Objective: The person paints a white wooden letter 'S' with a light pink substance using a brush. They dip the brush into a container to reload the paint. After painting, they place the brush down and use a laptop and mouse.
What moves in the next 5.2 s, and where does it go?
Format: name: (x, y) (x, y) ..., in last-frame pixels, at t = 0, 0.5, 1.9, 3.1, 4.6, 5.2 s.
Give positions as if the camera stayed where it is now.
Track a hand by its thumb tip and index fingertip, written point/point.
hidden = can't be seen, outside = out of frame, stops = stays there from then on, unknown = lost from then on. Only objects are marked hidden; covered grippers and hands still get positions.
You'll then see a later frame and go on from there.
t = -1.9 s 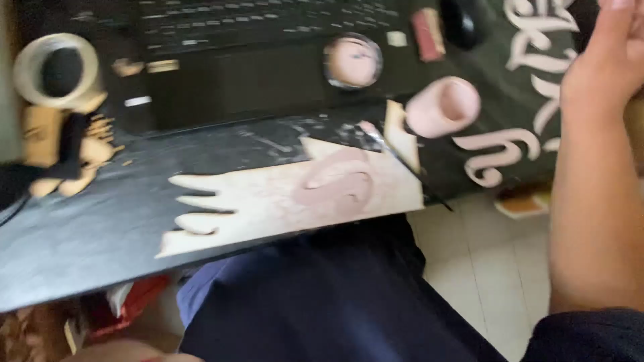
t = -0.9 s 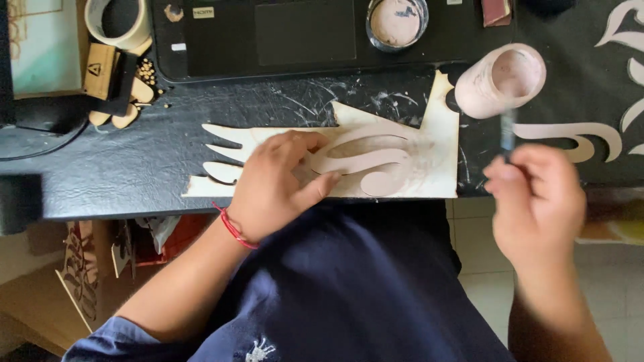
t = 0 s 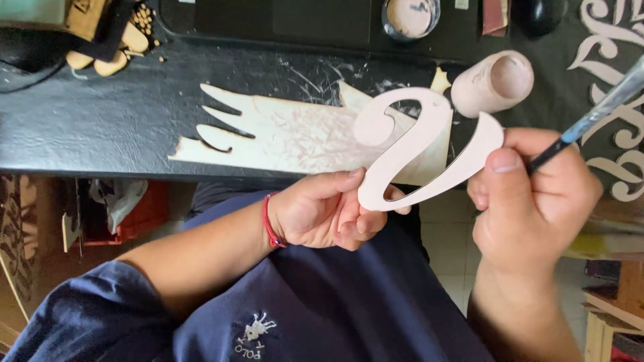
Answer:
pale pink wooden script letter: (421, 144) (428, 175) (400, 169) (341, 173) (344, 172) (375, 162)
black-handled paintbrush: (563, 141) (576, 148) (610, 193) (596, 105) (614, 76) (536, 146)
left hand: (362, 172)/(405, 209) (365, 186)/(367, 134) (353, 175)/(353, 126) (360, 154)/(353, 114) (357, 153)/(353, 114) (360, 158)/(362, 117)
right hand: (504, 150)/(491, 148) (537, 163)/(504, 115) outside/(611, 132) (577, 58)/(596, 62) (632, 40)/outside (553, 138)/(556, 136)

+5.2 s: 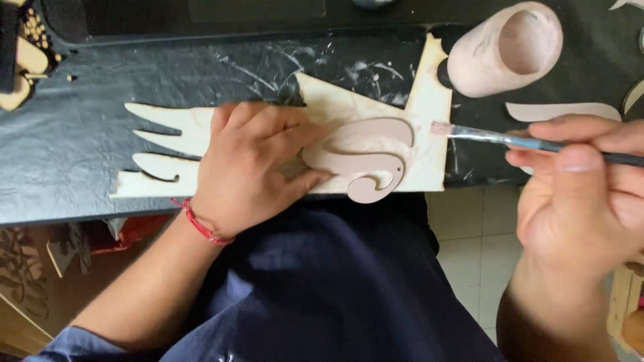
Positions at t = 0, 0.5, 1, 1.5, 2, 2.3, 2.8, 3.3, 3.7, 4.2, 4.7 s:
black-handled paintbrush: (558, 148) (507, 141) (506, 155) (501, 153) (500, 148) (494, 144) (491, 136) (486, 138) (494, 133) (511, 127) (518, 128)
left hand: (330, 179)/(325, 129) (326, 174)/(314, 141) (326, 174)/(311, 143) (324, 174)/(308, 144) (325, 173)/(310, 142) (325, 174)/(312, 141) (325, 174)/(313, 138) (324, 174)/(313, 138) (326, 174)/(311, 141) stops
right hand: (583, 145)/(588, 138) (479, 126)/(505, 131) (484, 135)/(509, 145) (469, 131)/(490, 143) (461, 126)/(481, 137) (457, 125)/(478, 132) (451, 116)/(475, 127) (444, 115)/(458, 129) (444, 113)/(461, 128) (457, 111)/(475, 122) (464, 112)/(483, 123)

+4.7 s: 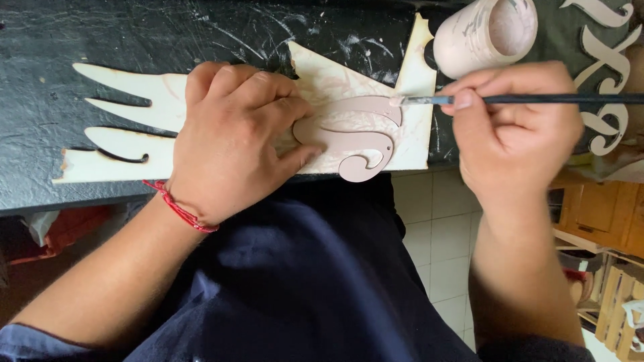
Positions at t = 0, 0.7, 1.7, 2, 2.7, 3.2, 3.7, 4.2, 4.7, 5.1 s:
black-handled paintbrush: (517, 99) (517, 97) (503, 80) (519, 96) (519, 94) (476, 83) (468, 98) (463, 100) (455, 99) (419, 109)
left hand: (323, 151)/(305, 116) (322, 149)/(305, 116) (322, 150)/(307, 115) (322, 149)/(305, 116) (324, 150)/(307, 116) (319, 149)/(297, 121) (329, 209)/(340, 164) (325, 204)/(335, 163) stops
right hand: (466, 85)/(485, 94) (457, 87)/(476, 94) (428, 84)/(438, 88) (459, 88)/(470, 95) (470, 76)/(498, 86) (391, 79)/(417, 81) (397, 84)/(424, 87) (404, 80)/(426, 88) (406, 75)/(426, 88) (357, 92)/(375, 103)

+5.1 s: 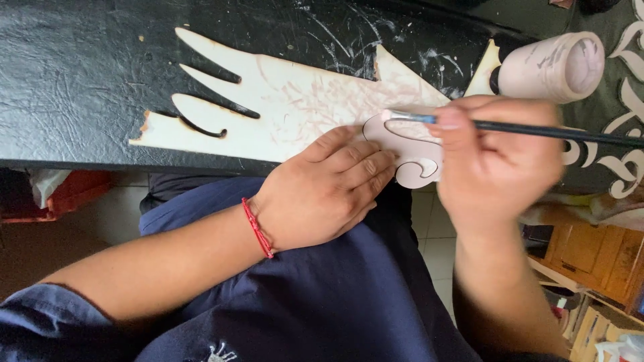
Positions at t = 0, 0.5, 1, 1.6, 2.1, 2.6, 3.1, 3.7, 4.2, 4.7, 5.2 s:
black-handled paintbrush: (513, 128) (542, 127) (571, 125) (583, 121) (587, 116) (598, 131) (569, 116) (571, 120) (582, 149) (507, 145) (479, 176)
left hand: (382, 202)/(398, 167) (382, 203)/(398, 167) (382, 206)/(398, 166) (382, 204)/(399, 167) (383, 204)/(399, 166) (382, 204)/(399, 166) (383, 203)/(399, 165) (383, 205)/(398, 167) (385, 202)/(400, 167) (376, 198)/(397, 171) (375, 202)/(400, 180)
right hand: (454, 102)/(463, 116) (502, 95)/(520, 110) (501, 100)/(520, 112) (512, 95)/(533, 109) (518, 95)/(536, 109) (534, 104)/(547, 123) (501, 93)/(520, 108) (501, 99)/(525, 107) (545, 120)/(563, 132) (444, 113)/(464, 124) (444, 155)/(466, 157)

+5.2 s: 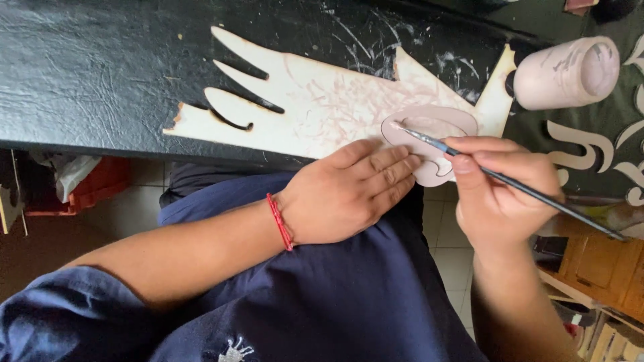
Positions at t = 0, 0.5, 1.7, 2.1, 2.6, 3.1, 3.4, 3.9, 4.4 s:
black-handled paintbrush: (495, 175) (463, 199) (531, 94) (531, 137) (513, 157) (524, 160) (518, 148) (552, 124) (535, 124)
left hand: (391, 200)/(416, 180) (395, 207)/(413, 184) (396, 208)/(408, 190) (395, 209)/(404, 190) (393, 209)/(407, 188) (393, 208)/(408, 186) (396, 210)/(410, 188) (393, 219)/(414, 198) (393, 217)/(403, 200)
right hand: (460, 154)/(483, 156) (435, 179)/(454, 188) (458, 99)/(480, 99) (458, 115)/(482, 120) (443, 135)/(465, 138) (450, 146)/(466, 148) (453, 138)/(470, 138) (475, 135)/(478, 134) (448, 124)/(464, 128)

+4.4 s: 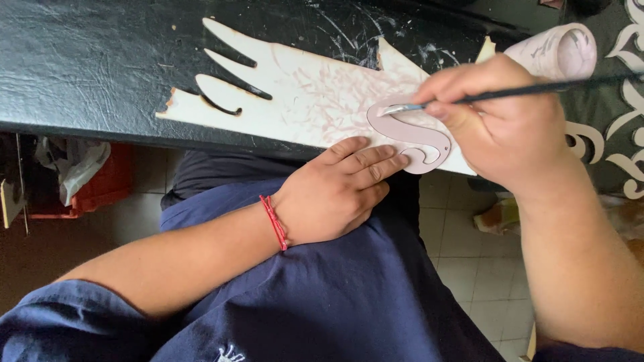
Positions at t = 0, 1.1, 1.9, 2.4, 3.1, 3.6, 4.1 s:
pale pink wooden script letter: (412, 134) (416, 131) (408, 130) (411, 133) (427, 130) stops
black-handled paintbrush: (508, 93) (504, 34) (478, 137) (495, 144) (510, 178) (469, 159) (227, 10)
left hand: (382, 200)/(392, 184) (383, 198)/(388, 187) (382, 200)/(390, 186) (382, 200)/(389, 187) (414, 228)/(422, 211) (477, 245)/(452, 247) (282, 78)/(274, 92)
right hand: (428, 99)/(443, 101) (449, 45)/(472, 46) (421, 112)/(431, 119) (432, 124)/(452, 123) (494, 202)/(516, 218) (473, 181)/(485, 175) outside

